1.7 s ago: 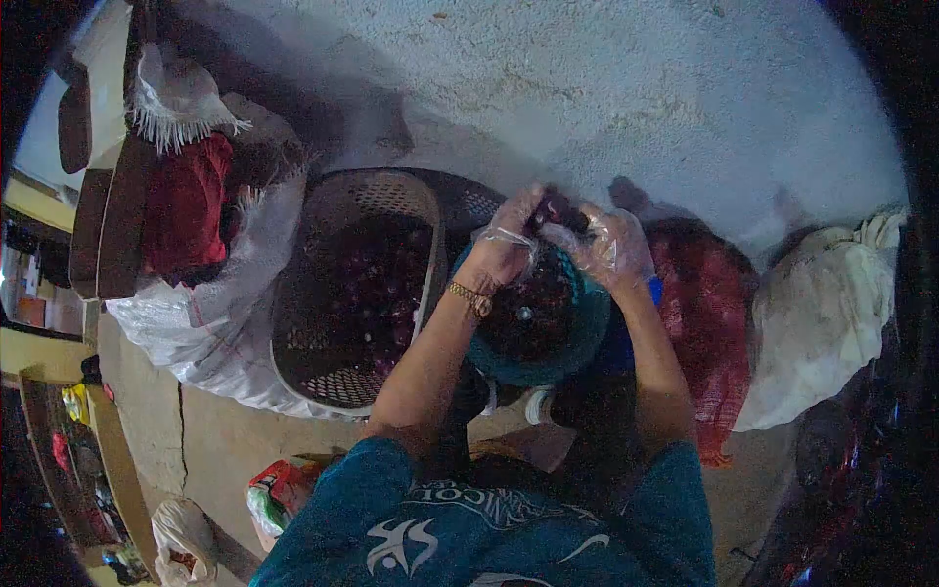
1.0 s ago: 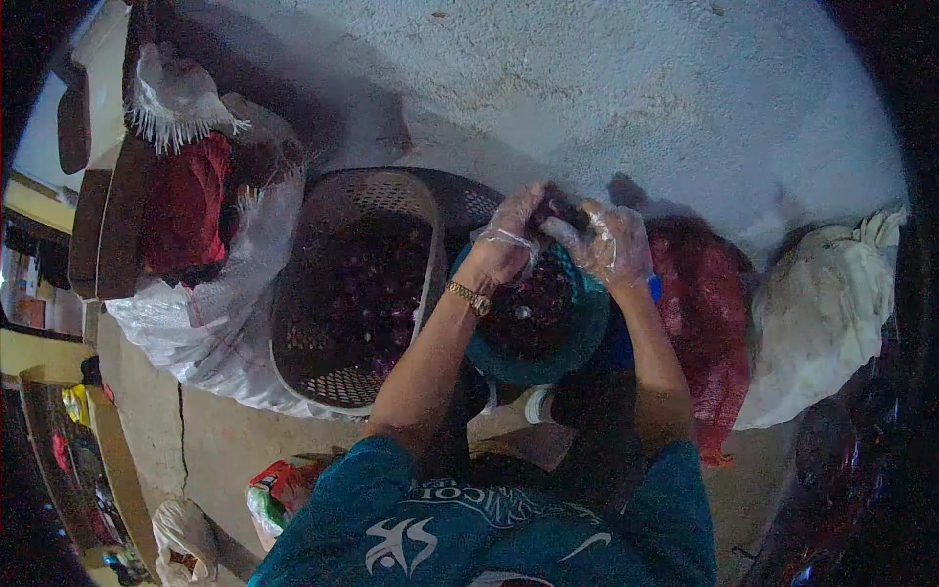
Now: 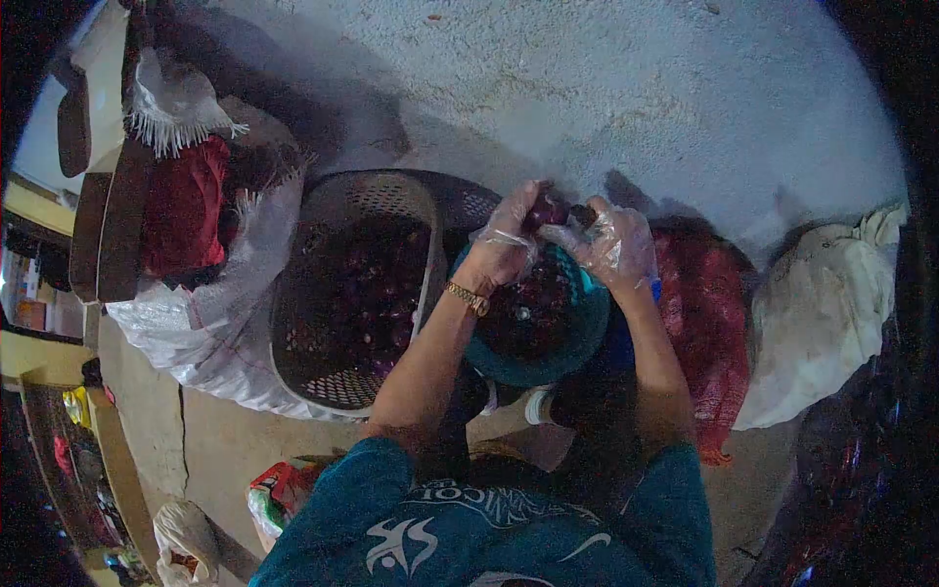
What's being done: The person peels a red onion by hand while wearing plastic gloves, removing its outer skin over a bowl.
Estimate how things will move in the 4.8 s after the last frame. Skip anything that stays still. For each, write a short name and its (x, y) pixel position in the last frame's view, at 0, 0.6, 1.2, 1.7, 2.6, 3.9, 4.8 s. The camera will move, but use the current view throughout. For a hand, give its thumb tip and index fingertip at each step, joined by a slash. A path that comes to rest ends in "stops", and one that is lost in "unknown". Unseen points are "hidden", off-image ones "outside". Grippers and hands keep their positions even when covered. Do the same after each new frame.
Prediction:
red onion: (547, 210) (548, 210) (547, 209) (548, 208) (546, 207) (551, 220) (497, 202)
small knife with pink handle: (581, 216) (576, 214) (575, 213) (573, 230) (567, 240) (576, 224) (564, 262)
left hand: (533, 184)/(556, 184) (538, 190)/(556, 185) (538, 191)/(556, 186) (540, 194)/(554, 185) (537, 191)/(559, 190) (539, 195)/(561, 209) (458, 177)/(502, 181)
right hand: (549, 235)/(588, 212) (547, 232)/(583, 212) (558, 227)/(584, 209) (546, 240)/(572, 230) (545, 253)/(571, 236) (548, 243)/(579, 214) (546, 269)/(579, 260)

